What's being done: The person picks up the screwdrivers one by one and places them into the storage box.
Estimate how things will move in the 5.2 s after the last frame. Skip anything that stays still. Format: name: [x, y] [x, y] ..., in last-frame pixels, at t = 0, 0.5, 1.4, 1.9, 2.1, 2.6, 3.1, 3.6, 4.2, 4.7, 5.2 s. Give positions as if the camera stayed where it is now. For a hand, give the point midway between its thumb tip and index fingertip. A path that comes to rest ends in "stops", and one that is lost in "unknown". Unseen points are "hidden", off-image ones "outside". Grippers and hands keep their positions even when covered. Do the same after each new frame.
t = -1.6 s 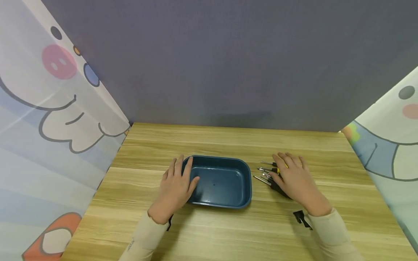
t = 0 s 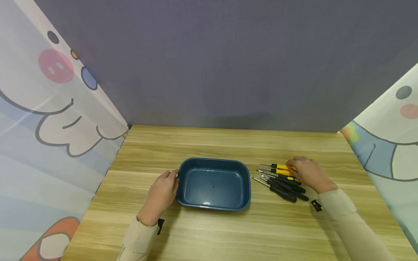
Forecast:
yellow-handled screwdriver: [278, 166] [278, 166] [277, 161] [264, 158] [255, 158] [227, 161] [206, 167] [203, 174] stops
right hand: [291, 171] [291, 171] [289, 167] [277, 164] [268, 163] [238, 165] [217, 171] [212, 177] [212, 178] [224, 173] [254, 175]

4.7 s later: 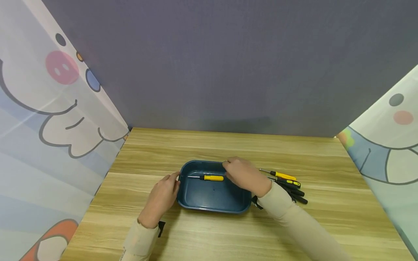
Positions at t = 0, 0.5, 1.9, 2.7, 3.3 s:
right hand: [226, 175] [255, 177] [281, 199] [282, 197] [282, 189]

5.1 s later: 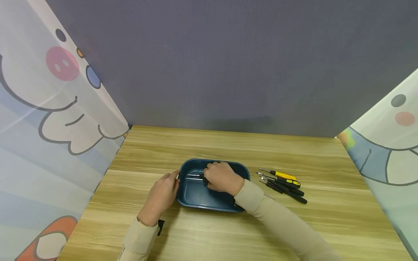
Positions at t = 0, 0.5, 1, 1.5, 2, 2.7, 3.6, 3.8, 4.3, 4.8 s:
small black screwdriver: [276, 185] [276, 185] [276, 185] [276, 185] [276, 185] [276, 185] [273, 182] [273, 181] [271, 177] [255, 170]
right hand: [207, 185] [207, 186] [209, 181] [235, 173] [265, 173] [284, 185] [282, 191] [282, 190] [280, 184] [262, 176]

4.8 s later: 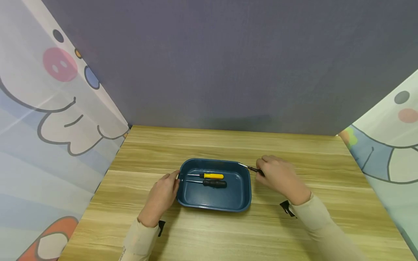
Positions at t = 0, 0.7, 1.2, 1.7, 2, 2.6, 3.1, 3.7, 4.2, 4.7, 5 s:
small black screwdriver: [255, 170] [217, 171] [206, 177] [206, 178] [207, 177] [211, 178] stops
right hand: [262, 175] [223, 175] [210, 179] [209, 179] [210, 177] [227, 173] [254, 173] [282, 174] stops

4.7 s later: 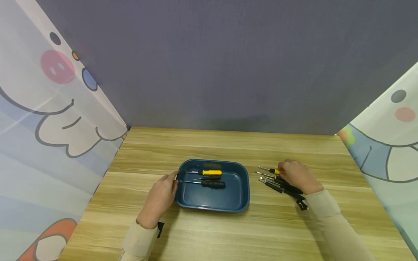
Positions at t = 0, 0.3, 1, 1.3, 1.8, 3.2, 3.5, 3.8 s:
yellow-handled screwdriver: [276, 171] [277, 170] [265, 165] [255, 164] [231, 165] [206, 178] stops
right hand: [282, 177] [282, 176] [274, 171] [265, 169] [238, 169] [209, 179] [213, 177] [223, 175]

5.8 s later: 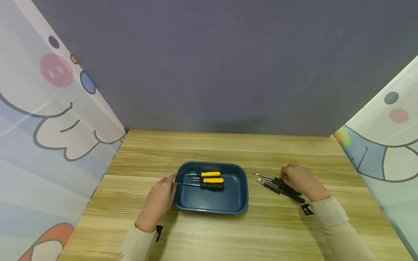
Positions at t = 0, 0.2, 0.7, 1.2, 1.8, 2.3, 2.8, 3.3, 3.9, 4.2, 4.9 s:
slim black screwdriver: [275, 183] [275, 183] [275, 183] [276, 183] [264, 172] [231, 167] [209, 171] [205, 176] [207, 177] stops
right hand: [285, 182] [286, 182] [286, 189] [286, 187] [270, 177] [238, 172] [213, 175] [207, 178] [211, 176] [217, 176] [247, 179]

